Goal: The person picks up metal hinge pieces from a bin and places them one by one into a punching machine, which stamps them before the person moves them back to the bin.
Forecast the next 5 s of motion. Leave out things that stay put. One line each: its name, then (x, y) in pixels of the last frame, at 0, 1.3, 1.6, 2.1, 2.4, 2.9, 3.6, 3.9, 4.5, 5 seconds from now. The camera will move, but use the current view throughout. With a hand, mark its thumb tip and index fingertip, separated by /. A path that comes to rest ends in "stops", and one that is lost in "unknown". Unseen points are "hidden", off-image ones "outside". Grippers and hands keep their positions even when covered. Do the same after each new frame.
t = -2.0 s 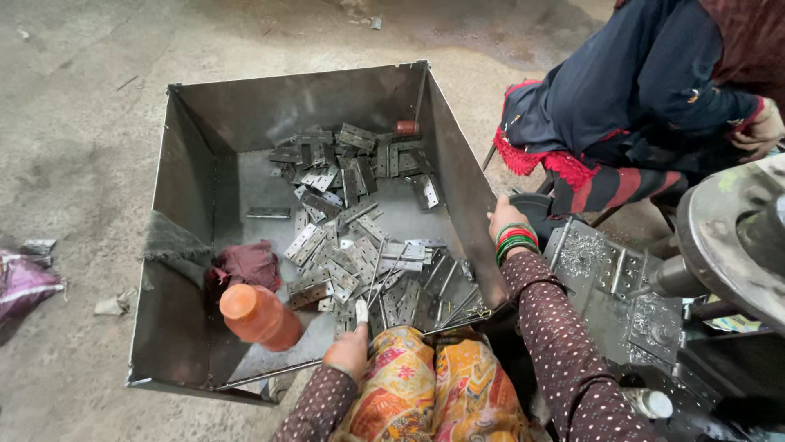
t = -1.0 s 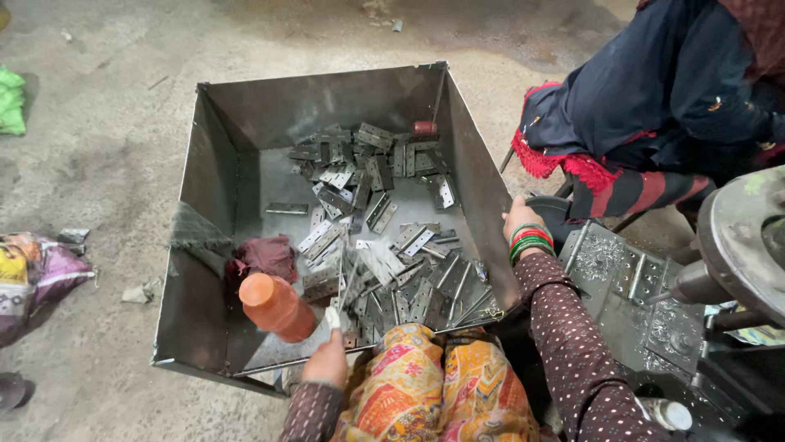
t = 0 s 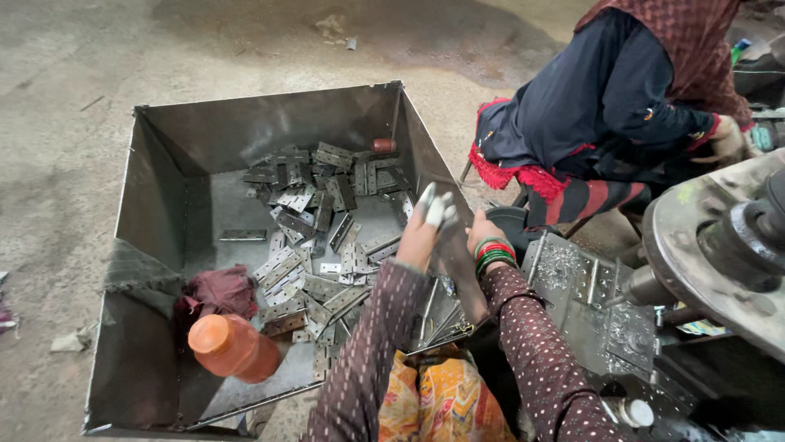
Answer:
black wire hook with loop handle: (415, 211) (444, 184) stops
metal hinge: hidden (363, 290) (349, 287) (351, 291) (356, 294) (482, 340) (564, 311) (570, 300) (565, 293) (567, 282)
machine lever with black grip: hidden hidden hidden hidden hidden hidden (576, 393) (565, 406) (552, 417) (549, 416)
left hand: (437, 207)/(434, 189) (355, 295)/(354, 290) (333, 299)/(323, 288) (328, 286)/(320, 276) (334, 298)/(322, 286) (471, 336)/(455, 308) (567, 362)/(556, 338) (567, 335)/(562, 316) (560, 324)/(555, 308) (565, 311)/(560, 299)
right hand: (467, 227)/(479, 217) (473, 221)/(488, 214) (470, 220)/(484, 213) (472, 218)/(487, 209) (474, 223)/(490, 214) (576, 395)/(608, 375) (572, 413)/(595, 417) (562, 431)/(587, 432) (547, 435)/(568, 440) (546, 432)/(569, 430)

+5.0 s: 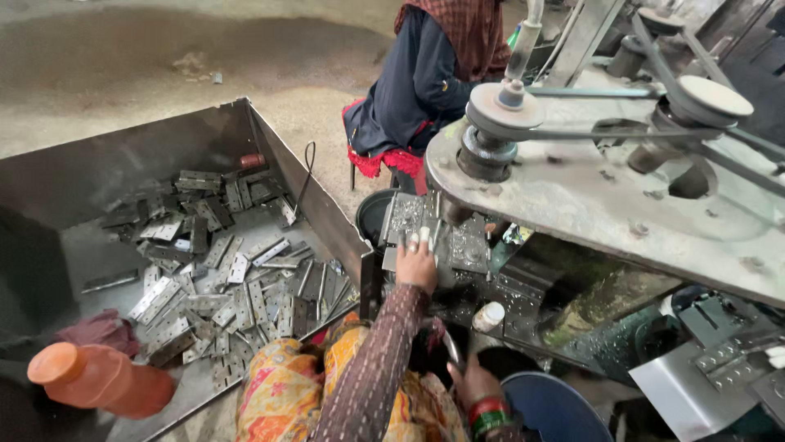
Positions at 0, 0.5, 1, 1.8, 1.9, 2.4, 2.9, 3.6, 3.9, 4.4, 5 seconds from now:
metal hinge: (428, 233) (432, 235) (435, 224) (440, 251) (440, 238) (435, 252) (434, 238) (428, 244) (431, 230) (428, 222) (431, 221)
left hand: (432, 257)/(428, 250) (431, 264)/(431, 257) (437, 254)/(435, 251) (442, 278)/(443, 266) (442, 262)/(444, 255) (438, 287)/(435, 270) (435, 270)/(432, 261) (431, 274)/(428, 264) (432, 261)/(430, 255) (429, 257)/(428, 253) (432, 252)/(431, 249)
right hand: (451, 364)/(471, 357) (452, 375)/(471, 372) (448, 374)/(467, 365) (451, 359)/(469, 361) (452, 360)/(470, 361) (450, 360)/(471, 361) (450, 367)/(471, 358) (445, 376)/(465, 374) (441, 369)/(462, 363) stops

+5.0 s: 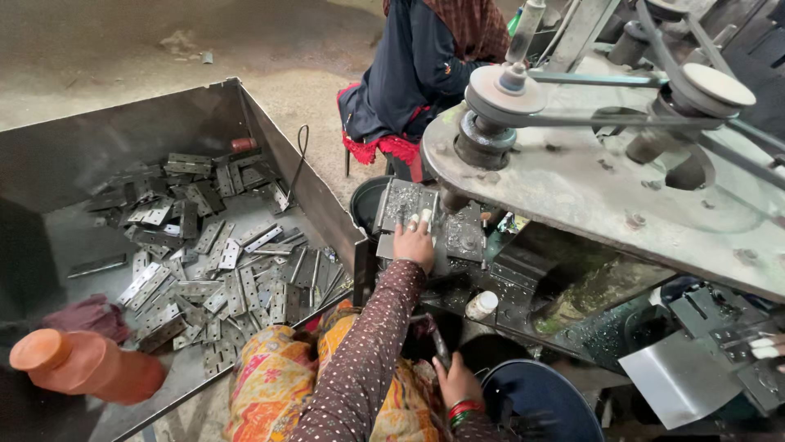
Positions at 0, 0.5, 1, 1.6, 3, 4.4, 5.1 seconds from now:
metal hinge: (427, 209) (331, 271) hidden hidden hidden hidden hidden
metal hinge: hidden hidden (226, 291) (277, 269) (426, 239) (427, 225) (426, 214)
machine lever with black grip: (440, 347) (455, 347) (468, 348) (456, 345) (443, 352) (444, 351) (446, 338)
left hand: (427, 240)/(427, 237) (344, 281)/(342, 266) (252, 300)/(231, 286) (273, 285)/(268, 264) (428, 267)/(425, 257) (428, 253)/(426, 245) (425, 249)/(427, 242)
right hand: (435, 357)/(455, 352) (451, 368)/(473, 348) (460, 364)/(481, 342) (454, 362)/(475, 349) (439, 366)/(462, 358) (440, 362)/(460, 357) (440, 360)/(461, 354)

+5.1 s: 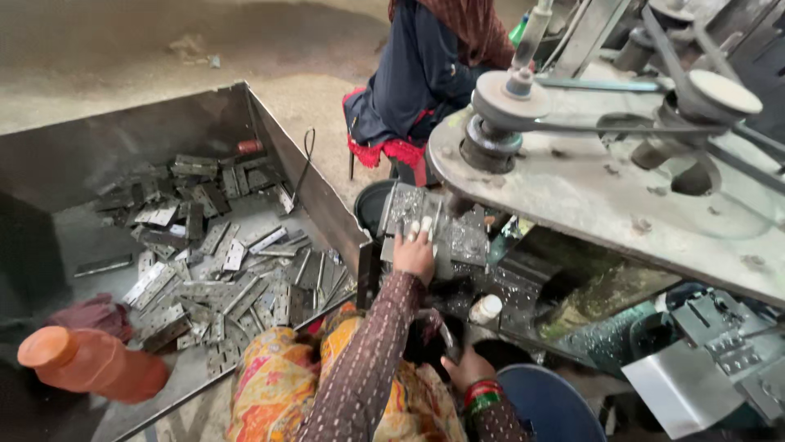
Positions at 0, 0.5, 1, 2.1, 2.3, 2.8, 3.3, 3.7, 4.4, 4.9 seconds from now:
metal hinge: (429, 217) (431, 219) (434, 253) (431, 238) (429, 238) (433, 231) (432, 219) (435, 213) (254, 298) hidden
machine lever with black grip: (449, 341) (451, 347) (448, 340) (448, 353) (447, 358) (445, 359) (445, 355) (450, 348) (469, 349) (475, 350)
left hand: (429, 252)/(430, 245) (431, 254)/(432, 252) (433, 284)/(437, 272) (432, 263)/(429, 249) (432, 266)/(431, 256) (429, 256)/(427, 250) (429, 249)/(428, 243) (434, 248)/(433, 246) (283, 308)/(271, 299) (258, 303)/(253, 294)
right hand: (443, 362)/(465, 357) (445, 363)/(462, 359) (442, 358)/(467, 354) (440, 370)/(462, 364) (441, 374)/(463, 361) (437, 374)/(459, 364) (437, 370)/(462, 358) (446, 368)/(468, 365) (458, 367)/(482, 364) (465, 366)/(486, 366)

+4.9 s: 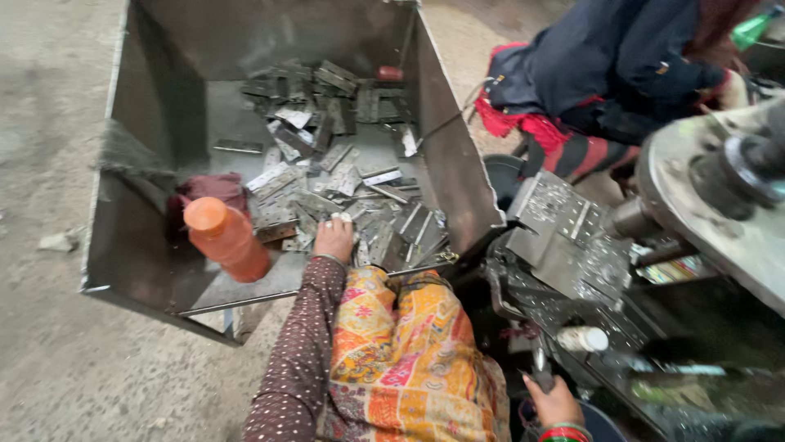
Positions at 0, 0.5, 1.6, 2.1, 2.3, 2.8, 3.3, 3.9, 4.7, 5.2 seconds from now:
metal hinge: hidden (343, 220) (553, 251) (559, 247) (561, 242) (560, 234) (565, 233) (566, 227) (556, 253) (582, 249)
machine lever with black grip: (540, 365) (535, 362) (523, 354) (525, 352) (522, 356) (520, 351) (518, 359) (523, 357) stops
left hand: (346, 231)/(344, 221) (351, 229)/(347, 225) (541, 285)/(547, 263) (549, 275)/(547, 259) (550, 271)/(550, 258) (549, 265)/(548, 257) (549, 268)/(553, 254) (549, 262)/(548, 257) (536, 298)/(538, 290) (580, 277)/(580, 272)
right hand: (524, 376)/(544, 385) (520, 374)/(537, 386) (511, 371)/(533, 374) (513, 372)/(538, 374) (509, 372)/(529, 377) (509, 371)/(529, 380) (507, 373)/(528, 379) (510, 373)/(531, 378) (513, 369)/(533, 375) (514, 373)/(533, 381)

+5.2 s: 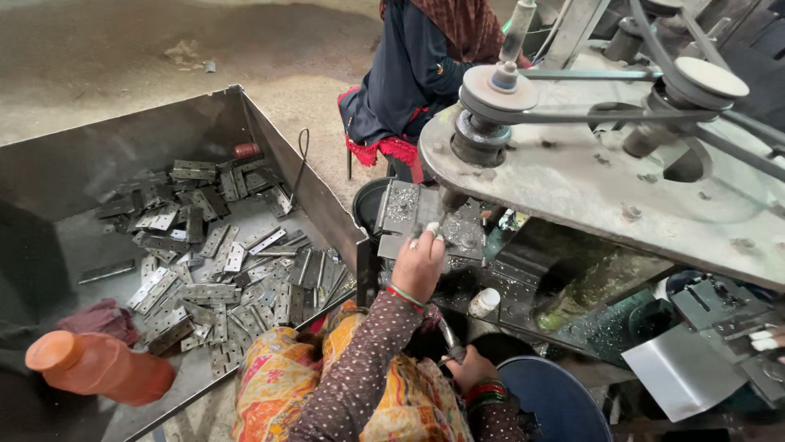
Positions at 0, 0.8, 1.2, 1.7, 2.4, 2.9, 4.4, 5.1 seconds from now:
metal hinge: (432, 230) (429, 240) (423, 230) (422, 228) (422, 213) (421, 210) (281, 265) hidden
machine lever with black grip: (450, 339) (449, 334) (445, 341) (449, 342) (444, 344) (447, 337) (466, 346) (459, 348)
left hand: (441, 252)/(439, 248) (431, 269)/(426, 256) (427, 256)/(422, 246) (425, 256)/(421, 249) (422, 239)/(422, 237) (421, 244)/(421, 242) (288, 275)/(285, 267) (292, 283)/(272, 281)

